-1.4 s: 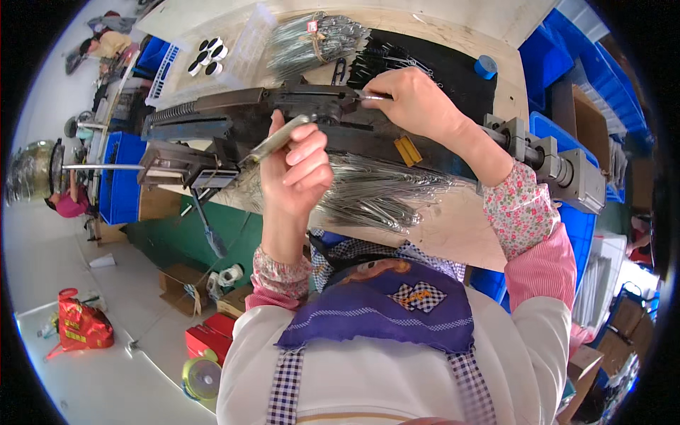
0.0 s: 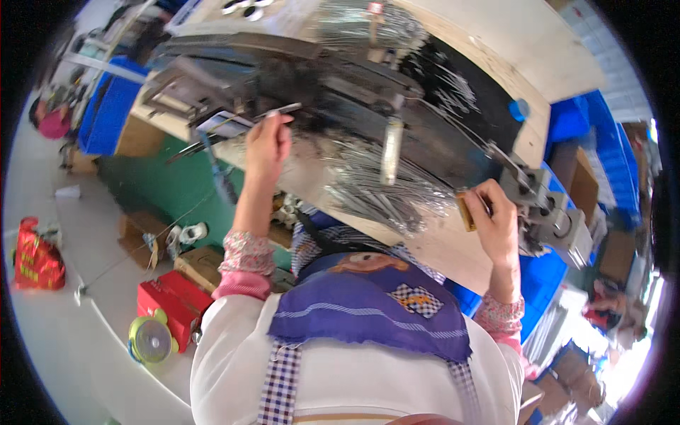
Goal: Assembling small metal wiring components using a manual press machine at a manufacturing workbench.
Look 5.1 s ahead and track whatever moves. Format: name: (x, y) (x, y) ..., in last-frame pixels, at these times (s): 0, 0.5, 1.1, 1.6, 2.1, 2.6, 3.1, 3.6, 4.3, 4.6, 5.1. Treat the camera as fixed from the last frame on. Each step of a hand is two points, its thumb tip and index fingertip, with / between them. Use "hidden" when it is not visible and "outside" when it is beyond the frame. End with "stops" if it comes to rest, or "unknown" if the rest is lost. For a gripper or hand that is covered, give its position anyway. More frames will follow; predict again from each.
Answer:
silver press handle: (391, 151) (391, 151) (391, 151) (391, 151) (391, 151) (391, 151) (391, 151) (391, 151) (391, 151) (391, 151) (407, 125)
small yellow holder: (465, 210) (528, 196) (441, 109) (422, 101) (433, 112) (437, 110) (433, 103) (446, 145) stops
flat metal blade: (484, 204) (552, 193) (471, 91) (457, 96) (441, 103) (451, 90) (448, 174) (441, 225) (537, 247) (485, 200) (465, 141)
blue-handled lever: (225, 188) (225, 188) (225, 188) (225, 188) (225, 188) (225, 188) (225, 188) (225, 188) (197, 189) (218, 196) (218, 196)
left hand: (273, 112)/(289, 121) (456, 129)/(455, 148) (432, 112)/(445, 134) (389, 92)/(452, 109) (389, 91)/(442, 105) (385, 88)/(439, 105) (391, 87)/(440, 107) (439, 153)/(443, 147) (212, 180)/(173, 173) (422, 224)/(423, 198) (418, 157)/(432, 176)
right hand: (468, 192)/(476, 199) (534, 170)/(528, 170) (456, 107)/(444, 93) (458, 126)/(447, 99) (455, 112)/(448, 102) (463, 98)/(458, 86) (454, 133)/(458, 116) (439, 228)/(445, 216) (518, 228)/(520, 227) (471, 187)/(467, 172) (476, 144)/(471, 130)

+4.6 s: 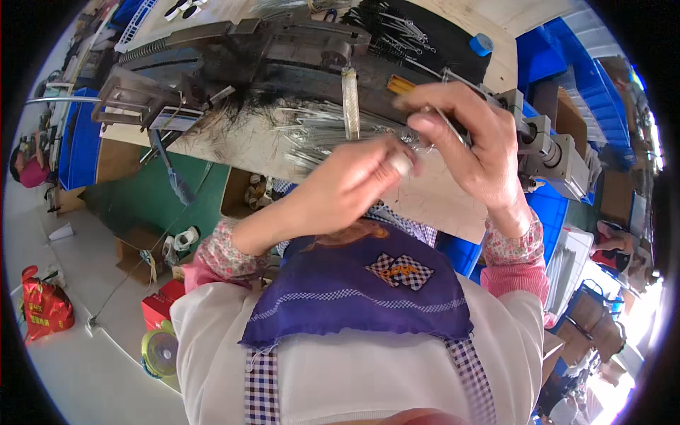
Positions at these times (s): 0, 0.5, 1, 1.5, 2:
silver press handle: (351, 104) (350, 69) (266, 77) (266, 77) (316, 70)
flat metal blade: (448, 125) (422, 76) (411, 11) (404, 54) (362, 48)
bent metal wire: (409, 61) (396, 58) (405, 19) hidden hidden
bent metal wire: hidden (356, 34) (433, 108) (377, 45) (344, 43)
left hand: (382, 165)/(381, 139) (361, 94)/(381, 110) (415, 116)/(411, 122) (351, 54)/(363, 43) (320, 64)/(348, 64)
right hand: (429, 114)/(420, 98) (436, 78)/(426, 64) (422, 29)/(425, 22) (392, 56)/(391, 42) (362, 55)/(368, 47)

